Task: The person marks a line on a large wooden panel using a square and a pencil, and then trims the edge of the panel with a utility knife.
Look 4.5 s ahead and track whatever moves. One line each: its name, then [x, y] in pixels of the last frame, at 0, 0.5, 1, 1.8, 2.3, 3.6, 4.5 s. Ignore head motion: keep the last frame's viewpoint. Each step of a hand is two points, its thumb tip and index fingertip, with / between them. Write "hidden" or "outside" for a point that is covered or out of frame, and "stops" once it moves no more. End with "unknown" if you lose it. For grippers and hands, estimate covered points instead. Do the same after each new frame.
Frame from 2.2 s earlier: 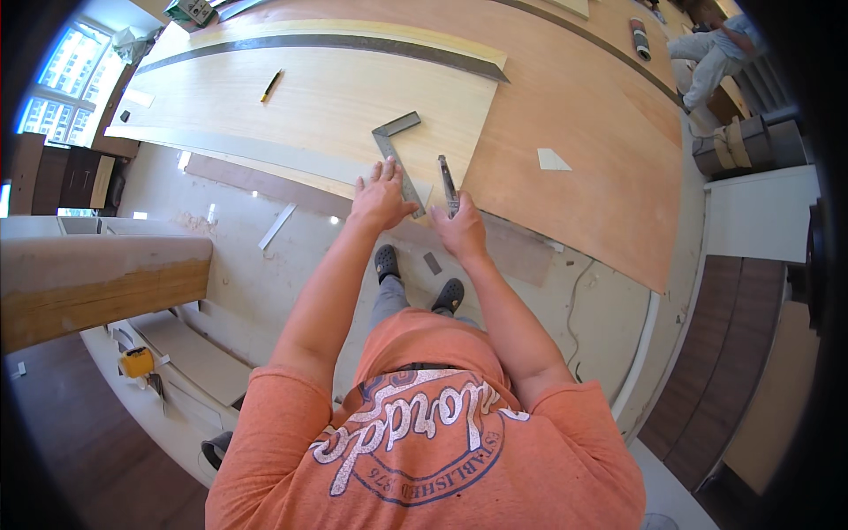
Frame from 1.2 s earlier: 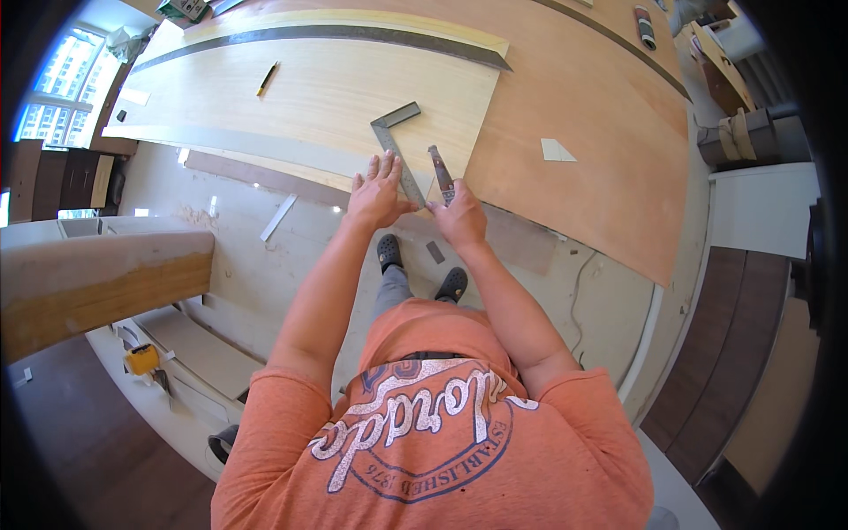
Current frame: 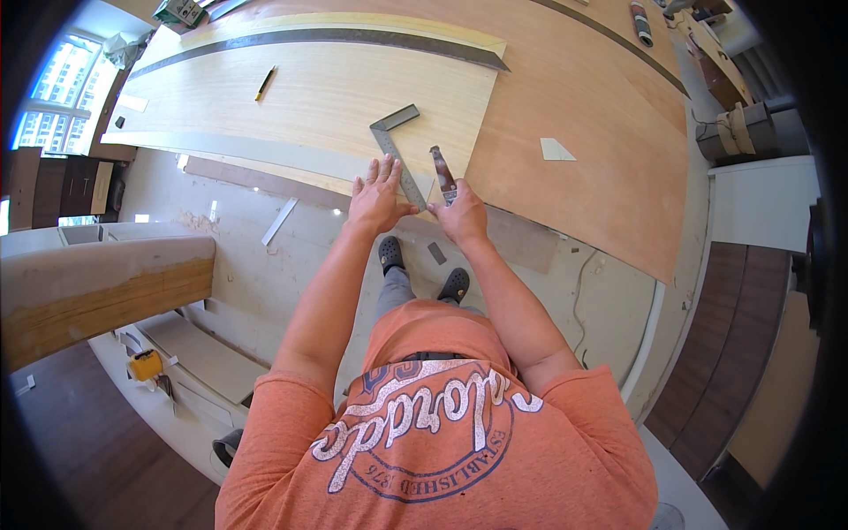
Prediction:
metal utility knife: [447, 178] [437, 184] [425, 188] [422, 187] [425, 195] [426, 190] [426, 197]
right hand: [430, 202]/[451, 191] [435, 200]/[444, 193] [432, 199]/[437, 196] [435, 207]/[439, 197] [439, 213]/[441, 205] [435, 205]/[442, 203] [438, 216]/[440, 209]

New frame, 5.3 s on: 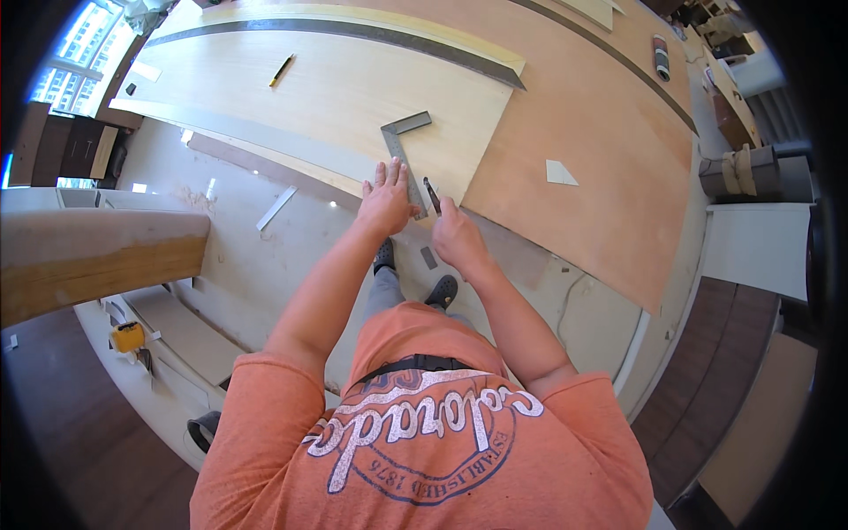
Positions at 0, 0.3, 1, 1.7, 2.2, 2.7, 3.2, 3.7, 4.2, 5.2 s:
metal utility knife: [435, 200] [429, 194] [422, 188] [433, 221] [443, 201] [427, 192] [424, 190] [424, 190] [439, 185] [466, 139]
right hand: [440, 217]/[444, 206] [436, 211]/[438, 192] [424, 206]/[432, 198] [440, 239]/[443, 226] [445, 213]/[452, 213] [432, 201]/[439, 200] [431, 206]/[436, 200] [431, 207]/[435, 200] [440, 199]/[448, 195] [467, 126]/[476, 124]

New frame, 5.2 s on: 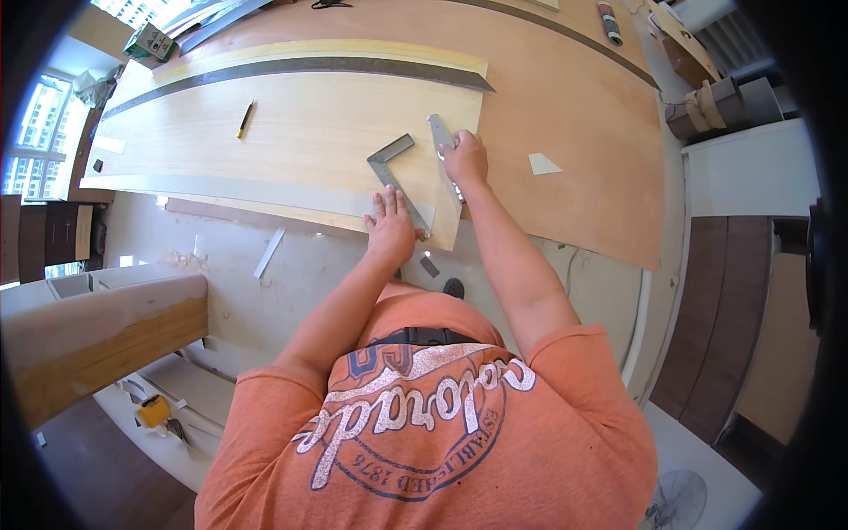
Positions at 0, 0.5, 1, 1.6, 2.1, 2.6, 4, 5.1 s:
L-shaped metal square: [390, 182] [388, 183] [388, 180] [390, 180] [387, 184] [384, 188] [361, 147] [361, 147]
long light-grey laminate strip: [223, 187] [223, 187] [223, 187] [223, 187] [223, 187] [223, 187] [221, 195] [199, 195]
right hand: [445, 141]/[453, 137] [423, 213]/[426, 204] [424, 207]/[429, 197] [418, 205]/[425, 197] [464, 242]/[472, 236] [452, 253]/[459, 247] [431, 244]/[439, 234] [327, 217]/[331, 219]

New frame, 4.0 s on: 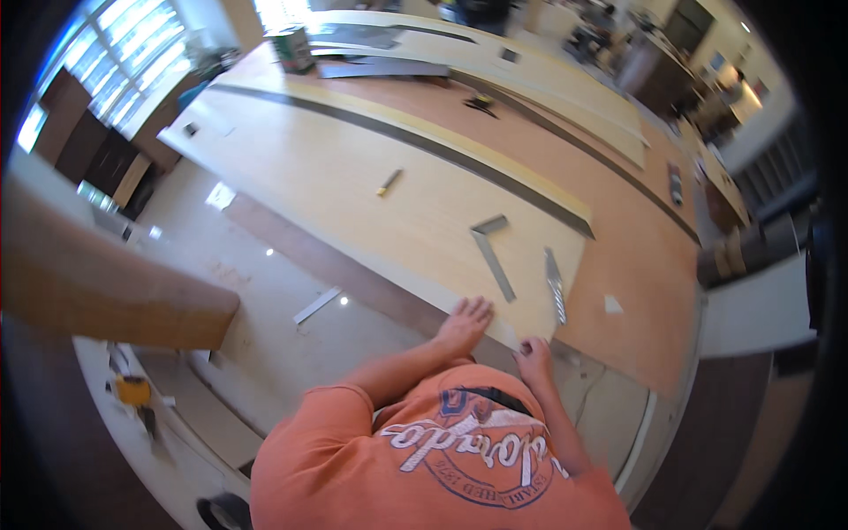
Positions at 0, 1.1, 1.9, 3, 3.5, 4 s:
long light-grey laminate strip: [325, 233] [291, 227] [240, 184] [211, 167] [217, 169] [246, 189]
left hand: [479, 328]/[489, 308] [327, 406]/[325, 399] [277, 338]/[278, 345] [199, 129]/[195, 137] [197, 135]/[188, 141] [199, 171]/[200, 170]
right hand: [514, 350]/[522, 343] [452, 303]/[452, 306] [308, 217]/[314, 216] [280, 212]/[287, 192] stops

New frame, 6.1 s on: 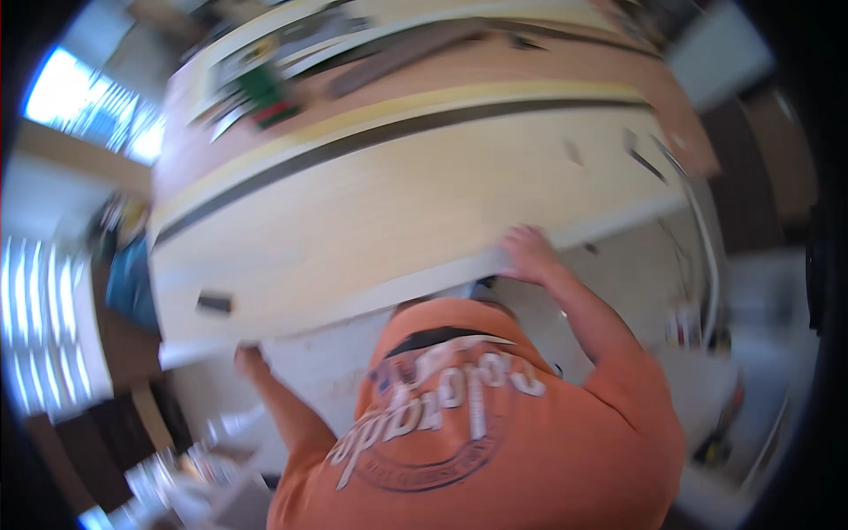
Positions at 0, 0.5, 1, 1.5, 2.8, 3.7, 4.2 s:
long light-grey laminate strip: [417, 284] [397, 288] [499, 261] [614, 245] [644, 214] [654, 214] [664, 215]
black sanding block: [215, 303] [215, 297] [222, 281] [650, 278] [696, 211] [687, 196] [694, 197]
left hand: [247, 340]/[247, 340] [235, 280]/[227, 295] [236, 275]/[229, 283] [633, 288]/[641, 276] [670, 211]/[670, 193] [687, 212]/[680, 211] [684, 198]/[683, 202]
right hand: [504, 270]/[506, 245] [519, 271]/[522, 244] [501, 274]/[510, 243] [647, 270]/[647, 254] [693, 206]/[684, 205] [682, 189]/[673, 193] [690, 190]/[680, 192]

